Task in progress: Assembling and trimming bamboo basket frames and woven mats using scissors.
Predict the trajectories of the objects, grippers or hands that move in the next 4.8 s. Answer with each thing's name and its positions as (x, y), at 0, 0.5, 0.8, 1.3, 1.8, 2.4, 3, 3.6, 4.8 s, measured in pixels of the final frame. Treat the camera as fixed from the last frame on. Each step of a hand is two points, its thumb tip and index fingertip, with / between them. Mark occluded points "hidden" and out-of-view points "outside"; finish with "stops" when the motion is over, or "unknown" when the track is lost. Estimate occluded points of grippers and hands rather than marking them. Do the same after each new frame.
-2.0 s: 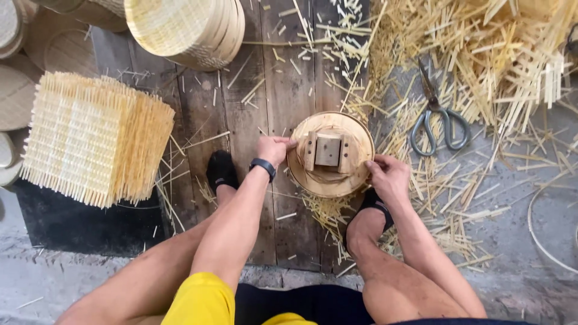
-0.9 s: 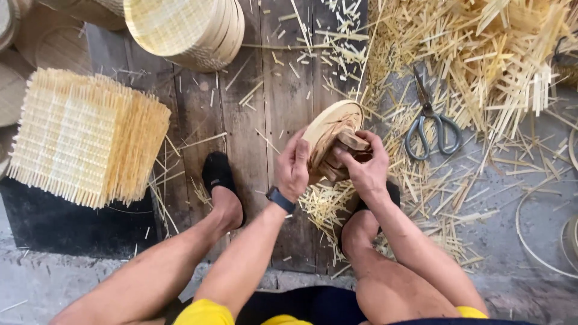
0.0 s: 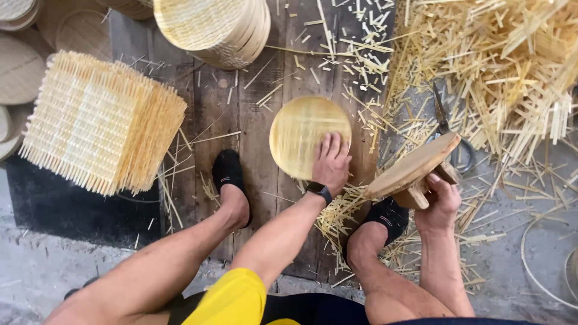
round wooden mold with block feet: (414, 169) (403, 170) (394, 167) (337, 146) (333, 146) (336, 146) (336, 145) (331, 147) hidden
round woven bamboo tray: (310, 137) outside outside outside stops
square woven bamboo mat: (79, 122) (79, 122) (79, 122) (79, 122) (79, 122) (79, 134) (101, 121) (197, 55) (345, 141)
left hand: (349, 158)/(342, 136) (203, 52)/(215, 40) (202, 51)/(211, 40) (319, 139)/(317, 132) (153, 127)/(111, 105) (102, 120)/(97, 112) (154, 160)/(131, 126) (223, 134)/(220, 93) (276, 123)/(255, 108)
right hand: (435, 179)/(433, 163) (428, 177)/(426, 162) (420, 174)/(419, 160) (381, 143)/(353, 131) (375, 158)/(366, 155) (378, 159)/(368, 161) (379, 161)/(370, 163) (412, 151)/(387, 146) (555, 275)/outside

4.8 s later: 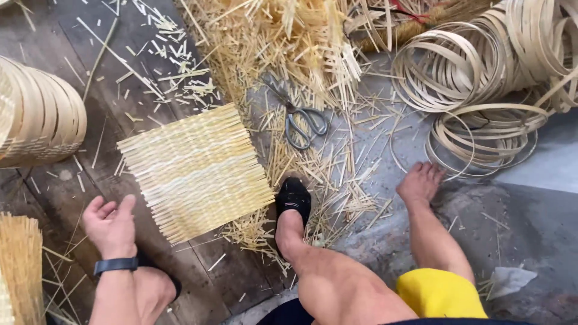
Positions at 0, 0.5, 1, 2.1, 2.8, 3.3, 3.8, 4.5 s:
thin bamboo hoop: (432, 143) (340, 132) (276, 202) (223, 149) (216, 174) (217, 174) (221, 171) (217, 182)
left hand: (132, 199)/(102, 198) (243, 186)/(234, 163) (149, 202)/(185, 188) (89, 179)/(113, 194) (164, 197)/(159, 195) (171, 201)/(164, 200) (175, 199)/(168, 194) (164, 202)/(155, 202)
right hand: (405, 182)/(421, 165) (349, 173)/(349, 164) (160, 257)/(129, 225) (262, 122)/(249, 150) (242, 169)/(244, 158) (242, 166)/(247, 160) (246, 165)/(250, 158) (234, 171)/(238, 160)

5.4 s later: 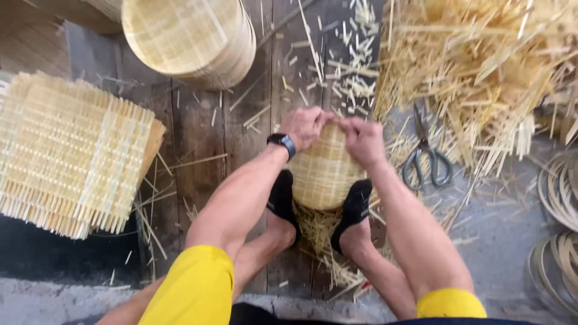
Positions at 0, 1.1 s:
left hand: (328, 114)/(329, 120) (299, 194)/(308, 182)
right hand: (342, 124)/(340, 123) (413, 182)/(428, 172)

